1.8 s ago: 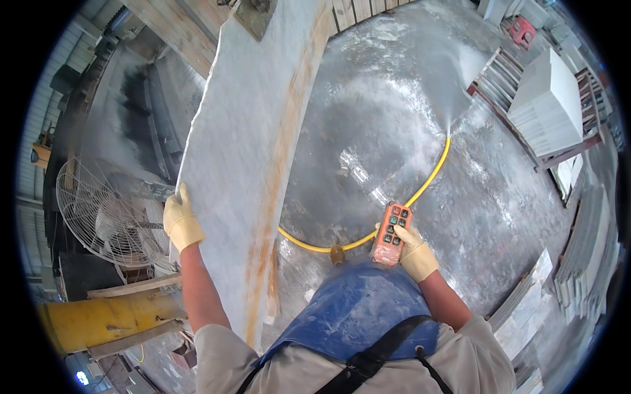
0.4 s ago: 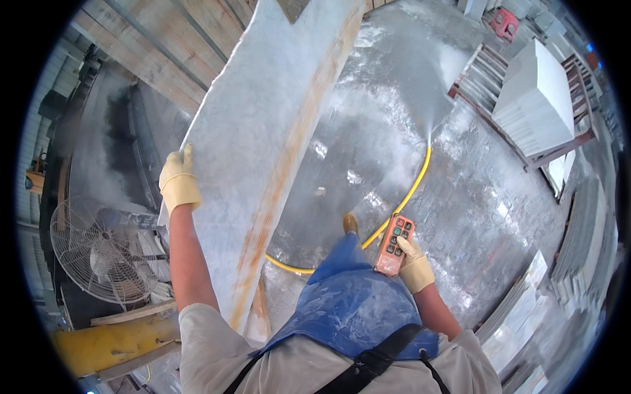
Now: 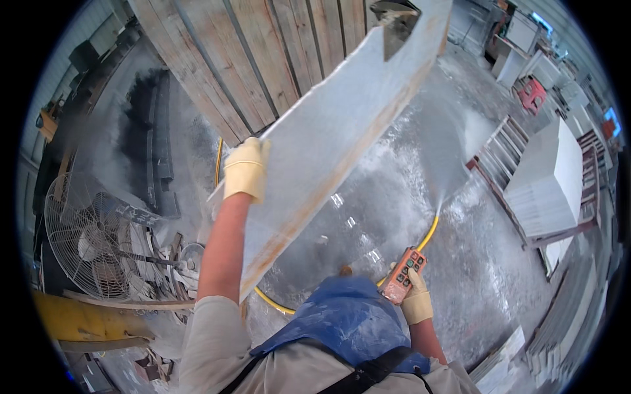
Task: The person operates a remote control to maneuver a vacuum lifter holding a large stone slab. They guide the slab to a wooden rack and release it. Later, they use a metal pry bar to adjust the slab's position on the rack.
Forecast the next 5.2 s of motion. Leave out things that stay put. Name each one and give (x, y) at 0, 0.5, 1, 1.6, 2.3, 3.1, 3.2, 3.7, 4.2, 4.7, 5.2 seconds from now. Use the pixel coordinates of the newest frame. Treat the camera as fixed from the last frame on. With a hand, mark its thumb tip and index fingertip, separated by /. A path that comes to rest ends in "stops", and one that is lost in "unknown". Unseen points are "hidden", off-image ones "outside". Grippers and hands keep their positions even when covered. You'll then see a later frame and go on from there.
large white stone slab with rust streak: (333, 133) (393, 84) (412, 66) (409, 29) (406, 1) (427, 10) (429, 11) (432, 16) (428, 12) (401, 3) (370, 12)
orange remote control: (403, 275) (413, 234) (419, 169) (421, 146) (411, 101) (397, 65) (396, 63) (393, 56) (393, 55) (391, 60) (404, 66)
left hand: (270, 142)/(257, 151) (328, 96)/(316, 102) (342, 72)/(331, 78) (366, 30)/(357, 34) (371, 3)/(370, 3) (386, 2)/(377, 5) (386, 5)/(378, 7) (385, 11)/(378, 12) (381, 7)/(375, 9) (363, 8)/(366, 5) (357, 10)/(359, 4)
right hand: (413, 271)/(405, 262) (422, 227)/(415, 222) (426, 164)/(416, 164) (429, 140)/(422, 141) (417, 94)/(411, 99) (399, 60)/(394, 65) (397, 58)/(393, 64) (394, 51)/(390, 57) (394, 49)/(390, 56) (385, 60)/(391, 57) (396, 74)/(405, 64)

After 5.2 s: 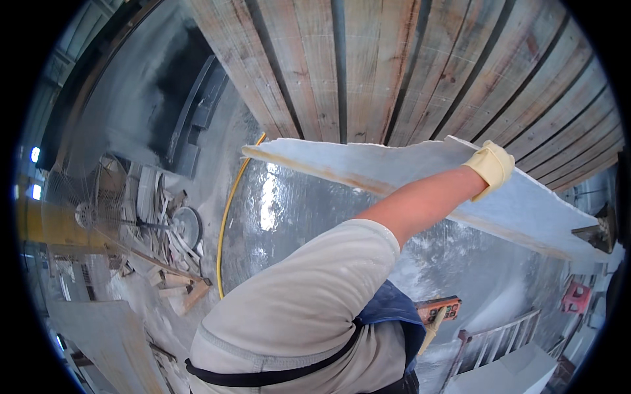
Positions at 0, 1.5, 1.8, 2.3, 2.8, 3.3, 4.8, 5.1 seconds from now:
large white stone slab with rust streak: (493, 207) (514, 172) (518, 165) (530, 164) (512, 150) (521, 145) (509, 119) (501, 115)
orange remote control: (437, 310) (433, 307) (436, 304) (438, 304) (440, 299) (444, 295) stops
left hand: (481, 186)/(497, 169) (490, 114)/(474, 101) (496, 108)/(479, 94) (496, 95)/(478, 80) (454, 78)/(439, 64) (443, 64)/(421, 55) (423, 40)/(397, 30) (424, 41)/(399, 32)
right hand: (415, 315)/(446, 306) (442, 306)/(437, 298) (445, 303)/(441, 296) (447, 303)/(443, 294) (448, 296)/(446, 290) (452, 292)/(451, 284) (452, 292)/(450, 284) (459, 296)/(454, 282)

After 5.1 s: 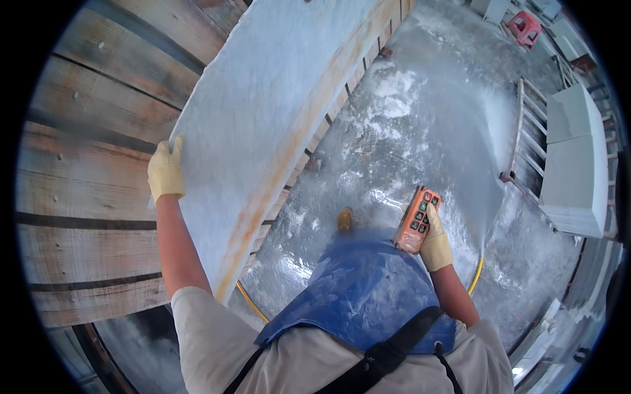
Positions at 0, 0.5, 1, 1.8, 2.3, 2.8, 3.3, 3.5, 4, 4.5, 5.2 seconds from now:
large white stone slab with rust streak: (281, 79) (280, 100) (288, 103) (343, 35) (346, 49) (317, 62) (312, 60) (315, 56) (328, 52) (327, 45) (332, 33)
orange remote control: (417, 220) (425, 225) (423, 225) (417, 220) (425, 227) (424, 226) (430, 221) (436, 219) (421, 221) (418, 219) (417, 218)
left hand: (182, 138)/(172, 150) (197, 143)/(186, 152) (209, 148)/(198, 155) (223, 159)/(214, 164) (238, 124)/(237, 119) (243, 121)/(236, 127) (247, 134)/(249, 117) (251, 144)/(256, 133) (251, 148)/(251, 141) (248, 134)/(242, 138) (245, 120)/(242, 127)
right hand: (432, 205)/(418, 201) (441, 212)/(426, 208) (439, 210)/(424, 206) (429, 209)/(416, 212) (422, 229)/(426, 216) (444, 218)/(429, 213) (462, 209)/(440, 206) (471, 208)/(447, 205) (457, 212)/(430, 207) (453, 211)/(428, 204) (451, 213)/(428, 206)

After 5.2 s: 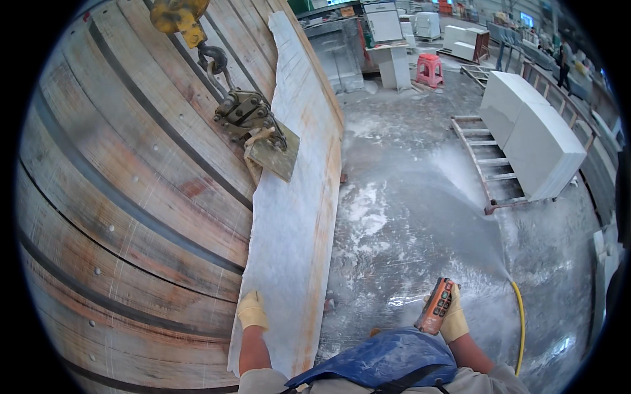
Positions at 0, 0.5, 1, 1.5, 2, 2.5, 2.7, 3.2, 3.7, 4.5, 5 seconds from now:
large white stone slab with rust streak: (299, 192) (298, 183) (295, 176) (282, 186) stops
orange remote control: (436, 305) (429, 305) (416, 307) (419, 257) (419, 204) (419, 160) (419, 146) (413, 114) (393, 91) (348, 107) (346, 96)
left hand: (258, 293)/(256, 298) (255, 292)/(254, 299) (256, 294)/(255, 296) (381, 264)/(387, 263) (395, 198)/(413, 211) (422, 155)/(424, 161) (421, 142)/(424, 148) (415, 112)/(416, 119) (393, 83)/(393, 87) (351, 104)/(349, 111) (350, 94)/(348, 100)
right hand: (460, 284)/(439, 291) (450, 283)/(432, 289) (439, 284)/(419, 293) (427, 238)/(417, 240) (423, 183)/(412, 191) (422, 147)/(414, 154) (424, 132)/(416, 140) (417, 103)/(409, 111) (391, 88)/(387, 95) (415, 102)/(414, 106) (366, 47)/(365, 46)

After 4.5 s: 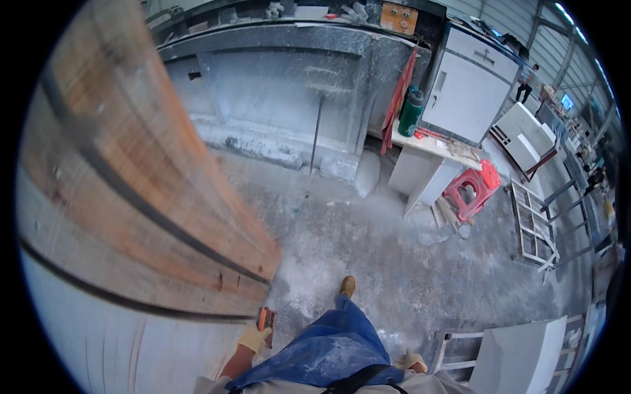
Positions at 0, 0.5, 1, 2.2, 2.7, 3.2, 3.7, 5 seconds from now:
orange remote control: (265, 323) (280, 265) (291, 217) (351, 260) (370, 302) (382, 329) (379, 333) outside
left hand: (271, 331)/(263, 330) (289, 275)/(277, 283) (297, 220)/(287, 228) (362, 252)/(361, 264) (376, 293)/(379, 302) (388, 317)/(390, 322) (378, 328)/(386, 324) outside
right hand: (408, 346)/(400, 353) (403, 122)/(404, 114) (406, 18)/(405, 27) (344, 141)/(344, 156) (330, 195)/(345, 197) (289, 242)/(305, 247) (241, 289)/(256, 283) outside

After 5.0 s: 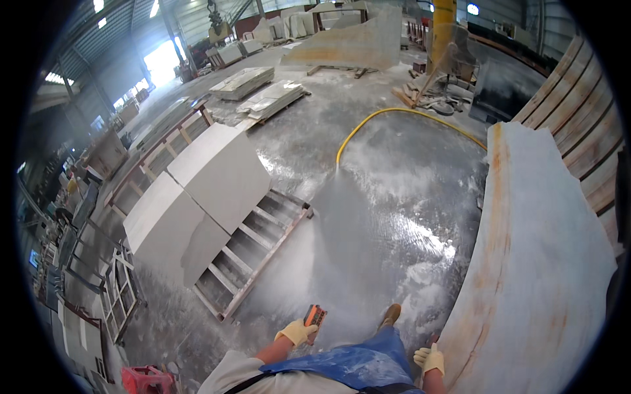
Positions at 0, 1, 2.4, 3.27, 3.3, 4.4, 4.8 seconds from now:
orange remote control: (313, 321) (336, 247) (359, 146) (373, 89) (375, 88) (381, 68) (377, 62)
left hand: (314, 334)/(313, 328) (341, 251)/(332, 257) (364, 153)/(363, 151) (372, 92)/(373, 91) (375, 90)/(375, 91) (382, 66)/(383, 71) (378, 60)/(378, 64)
right hand: (434, 343)/(424, 351) (452, 243)/(442, 253) (423, 130)/(420, 138) (418, 108)/(414, 114) (416, 104)/(412, 110) (383, 64)/(382, 67) (379, 58)/(379, 61)

